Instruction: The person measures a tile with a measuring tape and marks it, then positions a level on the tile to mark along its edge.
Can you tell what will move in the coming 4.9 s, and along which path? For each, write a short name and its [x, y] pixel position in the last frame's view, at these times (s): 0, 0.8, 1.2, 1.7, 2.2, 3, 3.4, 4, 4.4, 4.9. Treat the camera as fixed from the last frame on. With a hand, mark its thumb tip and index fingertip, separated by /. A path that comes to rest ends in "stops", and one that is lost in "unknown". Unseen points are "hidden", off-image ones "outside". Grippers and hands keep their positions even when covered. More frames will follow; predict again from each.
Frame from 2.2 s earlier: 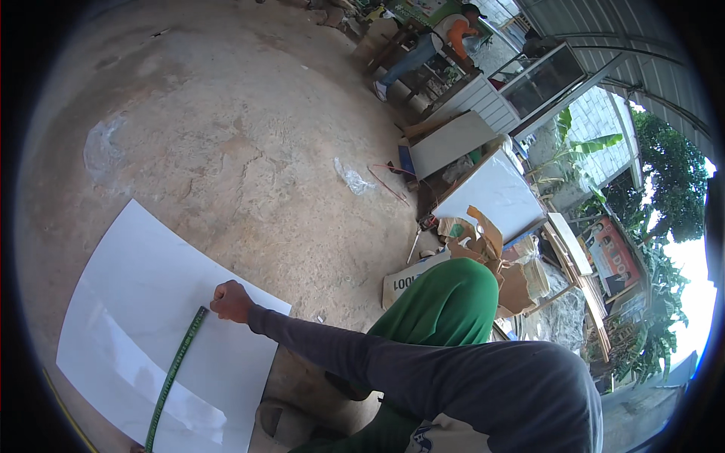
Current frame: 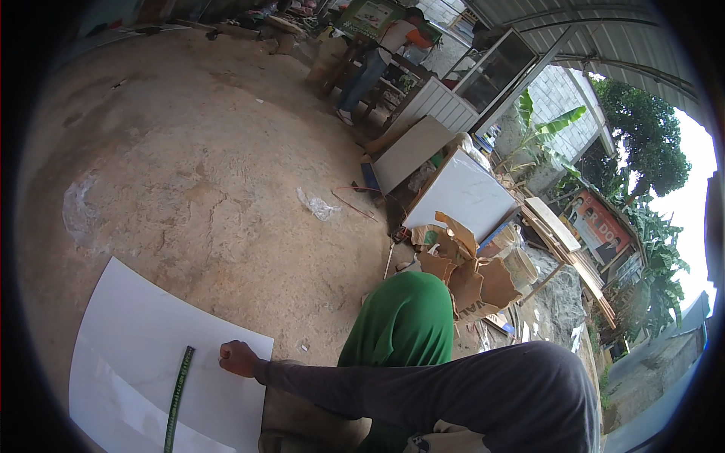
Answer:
right hand: [223, 355]/[228, 353] [197, 336]/[202, 340] [191, 334]/[198, 337] [206, 336]/[212, 338] [197, 335]/[202, 338] [189, 331]/[189, 327] [190, 331]/[191, 329] [189, 325]/[191, 323] stops

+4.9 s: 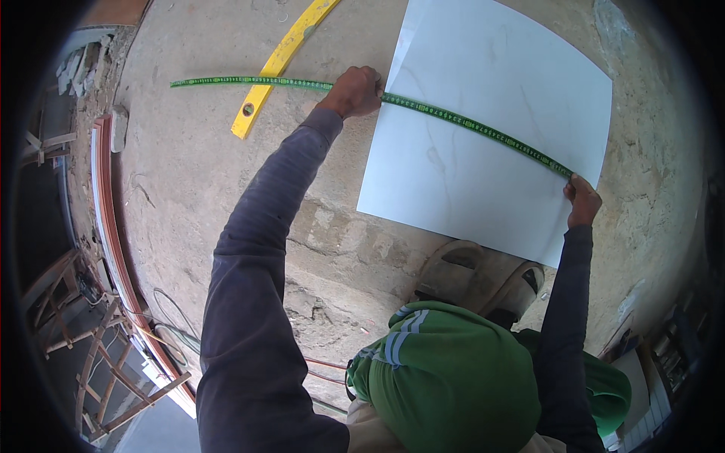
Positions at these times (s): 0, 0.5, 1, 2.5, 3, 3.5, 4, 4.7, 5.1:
green measuring tape strip: [412, 104] [426, 115] [443, 116] [410, 109] stops
left hand: [370, 92]/[372, 92] [354, 90]/[356, 91] [348, 89]/[349, 92] [364, 95]/[366, 95] [366, 95]/[367, 95] [366, 94]/[367, 96] [366, 94]/[365, 95] [367, 94]/[368, 95] [367, 98]/[371, 97]

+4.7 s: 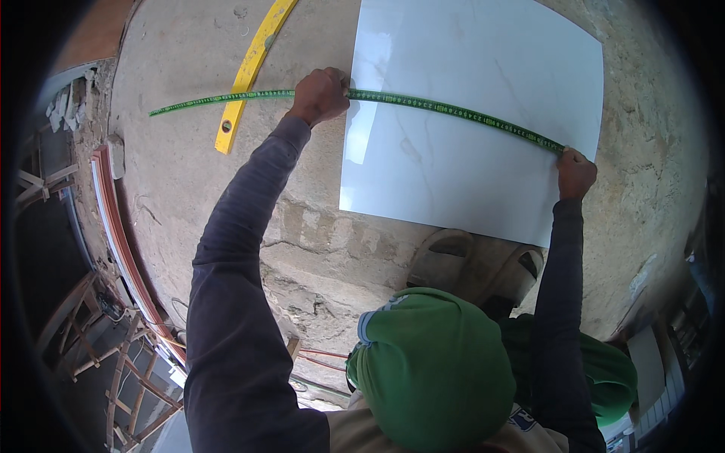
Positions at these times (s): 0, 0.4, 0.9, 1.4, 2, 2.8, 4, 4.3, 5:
green measuring tape strip: [385, 97] [386, 96] [385, 96] [398, 98] [393, 53] [383, 13] outside outside [381, 40]
small marking tool: hidden hidden hidden [565, 147] [592, 141] [585, 152] hidden hidden hidden
left hand: [339, 89]/[341, 89] [340, 93]/[344, 91] [342, 96]/[346, 92] [337, 88]/[338, 89] [302, 60]/[302, 63] [313, 18]/[322, 14] outside outside [320, 74]/[320, 82]
right hand: [568, 146]/[569, 149] [570, 148]/[568, 150] [571, 149]/[570, 149] [567, 146]/[566, 148] [591, 144]/[585, 143] [585, 152]/[582, 151] [587, 142]/[584, 146] [589, 145]/[587, 149] [590, 179]/[588, 180]

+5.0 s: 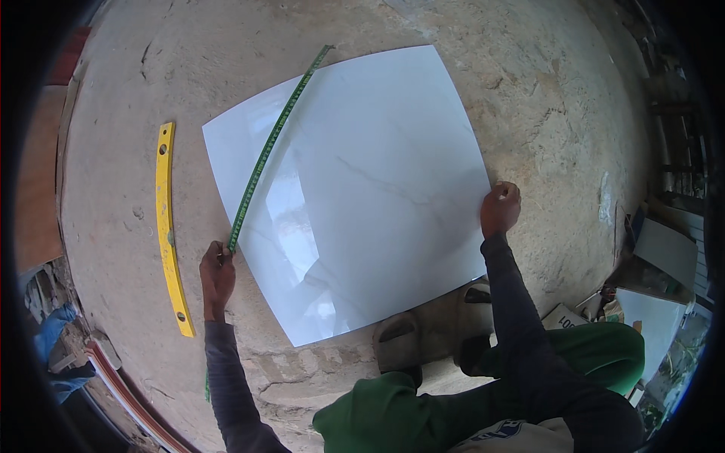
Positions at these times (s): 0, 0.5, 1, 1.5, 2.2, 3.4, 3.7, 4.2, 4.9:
green measuring tape strip: [252, 187] [255, 194] [262, 202] [255, 118] [240, 118] [251, 107] [247, 110] [250, 110] [240, 119]
small marking tool: hidden [494, 187] hidden hidden hidden hidden [433, 66] hidden hidden
left hand: [221, 245]/[225, 250] [248, 258]/[250, 258] [247, 254]/[251, 257] [215, 138]/[218, 139] [212, 133]/[212, 133] [222, 117]/[220, 118] [203, 134]/[202, 138] [201, 139]/[203, 139] [211, 132]/[212, 131]
right hand: [497, 182]/[497, 183] [496, 187]/[494, 190] [507, 181]/[505, 181] [506, 184]/[506, 186] [511, 184]/[512, 187] [517, 168]/[516, 168] [434, 67]/[433, 74] [412, 52]/[417, 63] [414, 51]/[422, 59]

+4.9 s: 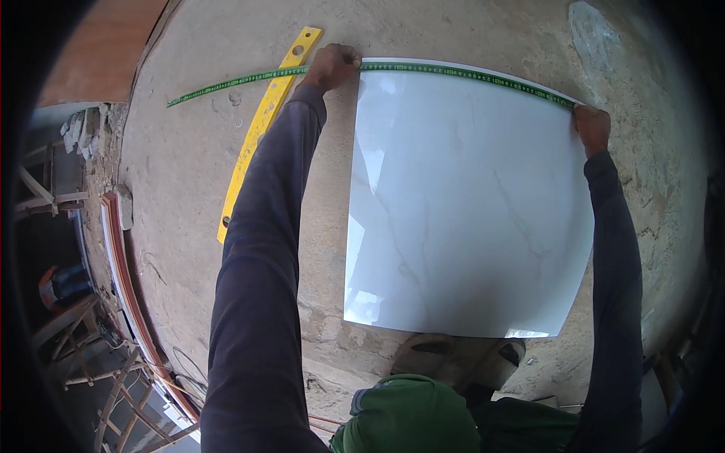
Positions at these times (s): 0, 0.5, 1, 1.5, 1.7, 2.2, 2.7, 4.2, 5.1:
green measuring tape strip: [391, 67] [386, 65] [390, 65] [392, 65] [392, 67] [389, 67] [393, 66] [392, 65] [470, 61]
left hand: [355, 62]/[356, 62] [361, 57]/[358, 56] [364, 59]/[361, 57] [361, 60]/[357, 60] [361, 61]/[357, 62] [361, 61]/[357, 60] [364, 59]/[359, 60] [360, 59]/[358, 60] [342, 75]/[342, 80]
right hand: [576, 104]/[577, 114] [579, 104]/[581, 121] [579, 105]/[580, 121] [578, 105]/[580, 111] [577, 107]/[578, 113] [580, 105]/[579, 116] [581, 107]/[582, 116] [579, 110]/[579, 119] [574, 330]/[575, 327]

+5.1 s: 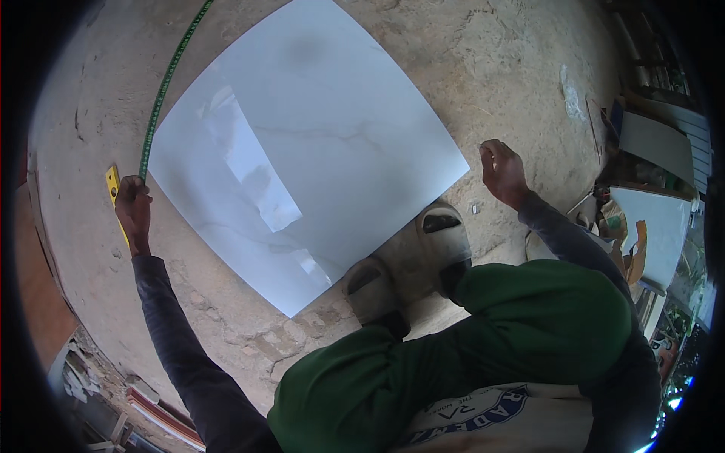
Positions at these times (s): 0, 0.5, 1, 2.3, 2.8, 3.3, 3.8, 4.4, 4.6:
green measuring tape strip: [156, 108] [197, 184] [223, 233] [208, 278] stops
yellow spirit level: [116, 195] [116, 195] [116, 195] [158, 197] [260, 117] [224, 66] [241, 80] [303, 80] [354, 96]
small marking tool: [483, 148] [487, 129] [491, 113] [446, 160] [410, 171] [425, 173] [407, 171] [407, 179] [430, 137]
left hand: [142, 179]/[145, 181] [201, 263]/[210, 262] [251, 292]/[252, 295] [181, 270]/[205, 254] [266, 178]/[304, 167] [239, 102]/[273, 91] [296, 121]/[275, 137] [339, 149]/[310, 150] [322, 172]/[309, 149]
right hand: [486, 151]/[485, 149] [359, 180]/[351, 165] [493, 111]/[491, 108] [449, 166]/[445, 161] [416, 174]/[416, 172] [427, 175]/[426, 175] [409, 175]/[409, 174] [410, 181]/[412, 181] [434, 141]/[437, 141]

